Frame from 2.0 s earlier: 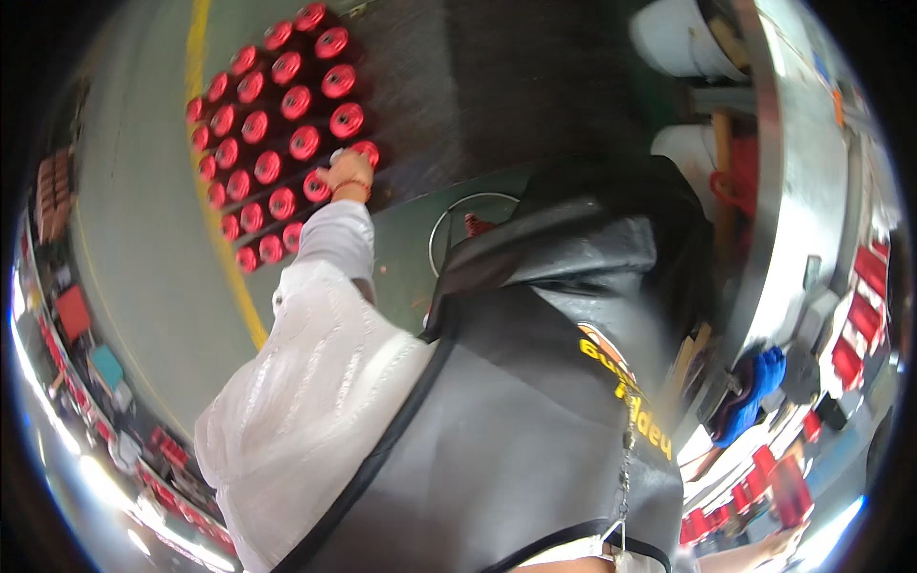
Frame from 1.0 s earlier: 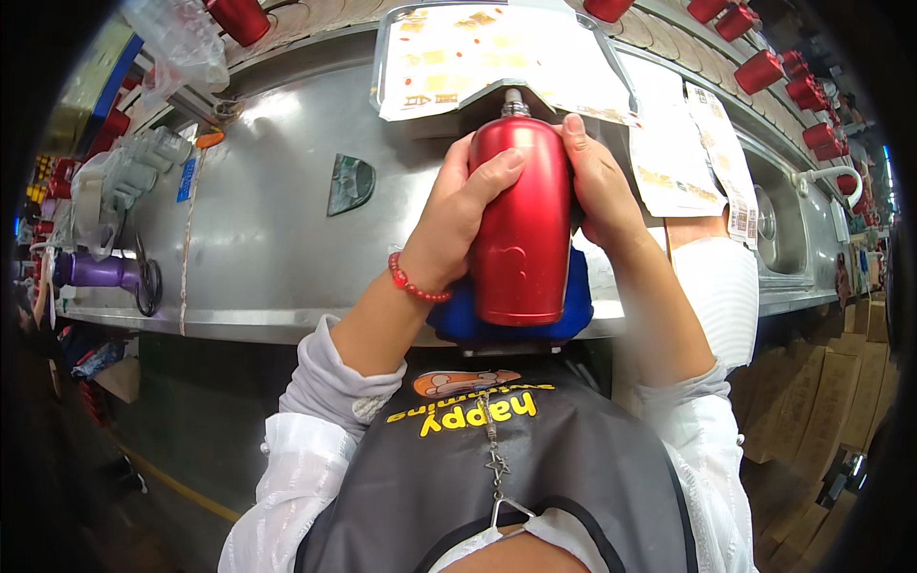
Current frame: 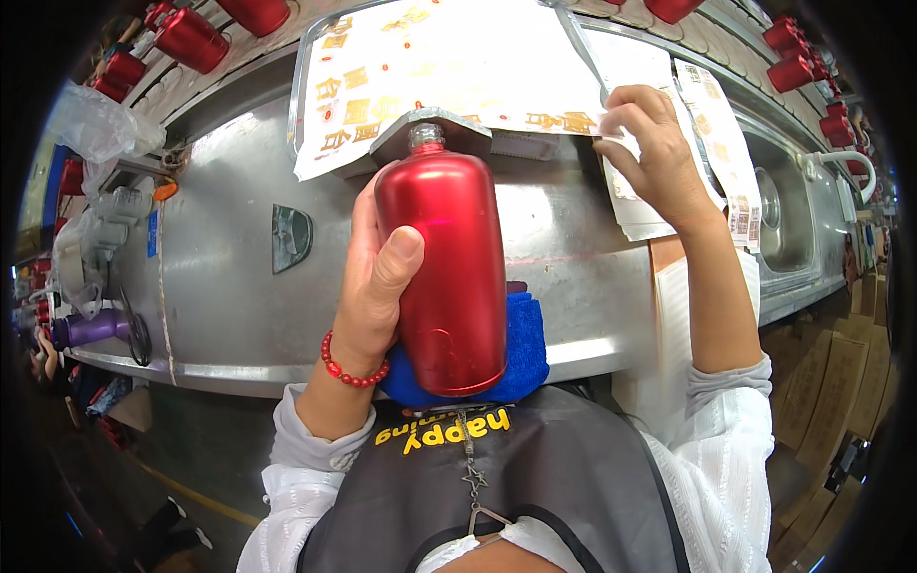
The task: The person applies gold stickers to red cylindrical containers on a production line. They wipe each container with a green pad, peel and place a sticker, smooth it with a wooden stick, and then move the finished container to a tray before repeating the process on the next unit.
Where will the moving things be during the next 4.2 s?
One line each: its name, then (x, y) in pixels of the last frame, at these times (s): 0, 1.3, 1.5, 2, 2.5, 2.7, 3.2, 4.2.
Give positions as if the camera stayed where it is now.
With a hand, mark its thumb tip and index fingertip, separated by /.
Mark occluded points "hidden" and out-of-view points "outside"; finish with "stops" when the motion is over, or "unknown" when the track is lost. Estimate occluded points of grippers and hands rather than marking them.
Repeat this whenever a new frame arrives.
gold character sticker: hidden (551, 102) (559, 82) (570, 98) (558, 143) (544, 125) (411, 32) (479, 17)
green and black scraper pad: hidden (648, 90) (665, 90) (659, 110) (659, 104) (660, 102) hidden hidden
left hand: (410, 228)/(420, 169) (558, 63)/(555, 71) (554, 66)/(556, 68) (547, 83)/(551, 68) (528, 116)/(542, 96) (508, 82)/(508, 94) (364, 12)/(373, 19) (422, 2)/(465, 13)
right hand: (611, 134)/(613, 132) (598, 101)/(609, 95) (604, 110)/(620, 78) (608, 100)/(615, 100) (597, 90)/(603, 111) (595, 103)/(605, 99) (591, 73)/(602, 66) (461, 50)/(476, 21)

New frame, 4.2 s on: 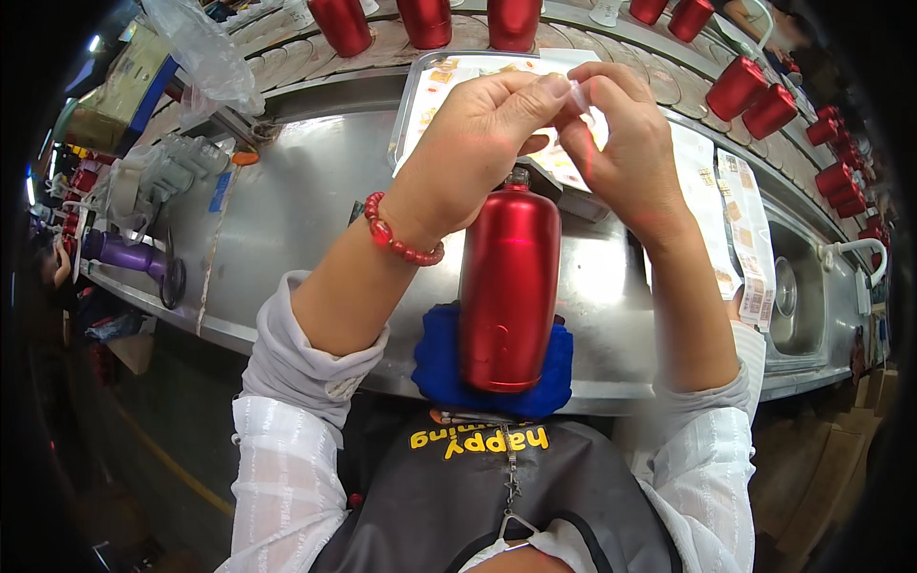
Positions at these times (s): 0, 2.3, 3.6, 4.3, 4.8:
gold character sticker: (576, 97) (562, 319) (528, 97) (576, 202) (524, 271)
left hand: (545, 79)/(569, 93) (523, 371)/(458, 253) (488, 301)/(466, 226) (459, 260)/(473, 213) (514, 287)/(467, 208)
right hand: (556, 119)/(571, 98) (595, 301)/(632, 282) (502, 75)/(511, 72) (602, 188)/(625, 174) (521, 223)/(549, 212)

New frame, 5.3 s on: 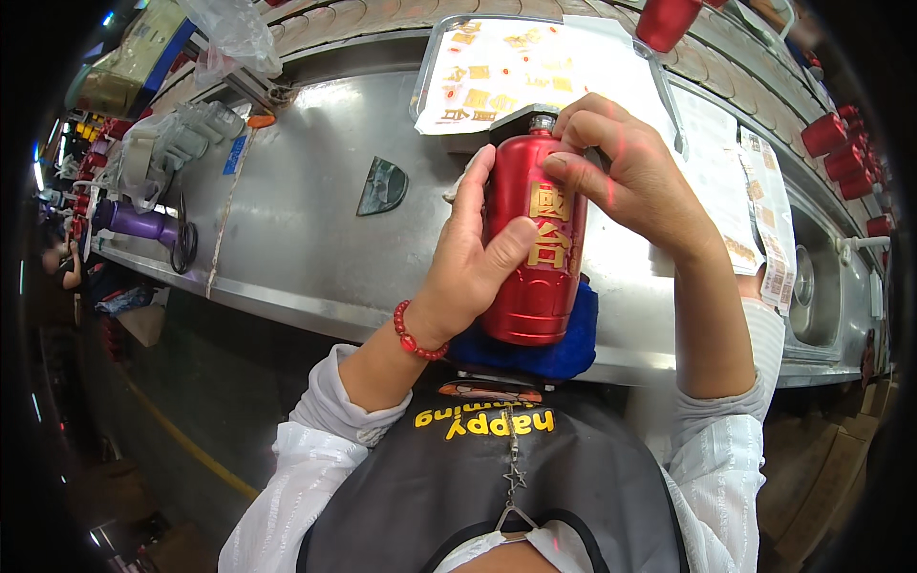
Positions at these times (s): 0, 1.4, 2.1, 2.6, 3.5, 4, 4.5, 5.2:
green and black scraper pad: hidden (599, 243) (594, 244) (597, 248) (592, 251) (592, 252) (593, 255) (650, 197)
left hand: (530, 223)/(496, 156) (532, 238)/(490, 158) (537, 181)/(510, 136) (527, 207)/(496, 142) (531, 153)/(519, 136) (545, 197)/(563, 158) (543, 146)/(535, 141) (545, 239)/(566, 179)
right hand: (546, 165)/(574, 159) (558, 256)/(588, 169) (548, 254)/(589, 175) (563, 250)/(587, 174) (546, 258)/(585, 177) (546, 259)/(587, 180) (547, 260)/(586, 182) (610, 200)/(630, 148)

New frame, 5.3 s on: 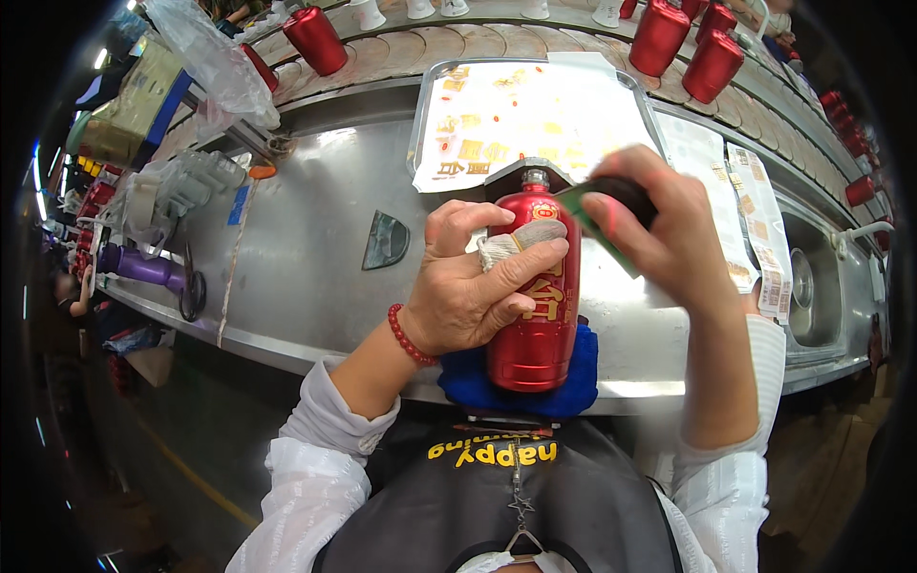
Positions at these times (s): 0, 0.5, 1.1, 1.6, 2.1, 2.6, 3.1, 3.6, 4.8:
gold character sticker: (546, 279) (545, 274) (544, 268) (545, 267) (544, 264) (548, 260) (544, 259) (544, 259) (551, 277)
green and black scraper pad: (608, 218) (581, 183) (526, 255) (607, 246) (624, 248) (594, 252) (629, 281) (605, 301) (607, 305)
left hand: (539, 302)/(557, 243) (538, 288)/(555, 234) (495, 310)/(477, 224) (514, 364)/(507, 258) (526, 383)/(497, 277) (538, 391)/(490, 270) (542, 410)/(569, 305) (538, 377)/(531, 304) (562, 274)/(587, 222)
right hand: (590, 203)/(599, 178) (565, 159)/(562, 149) (547, 272)/(546, 266) (594, 227)/(605, 219) (609, 243)/(606, 207) (539, 258)/(579, 186) (625, 264)/(635, 218) (589, 315)/(567, 285) (598, 305)/(606, 286)

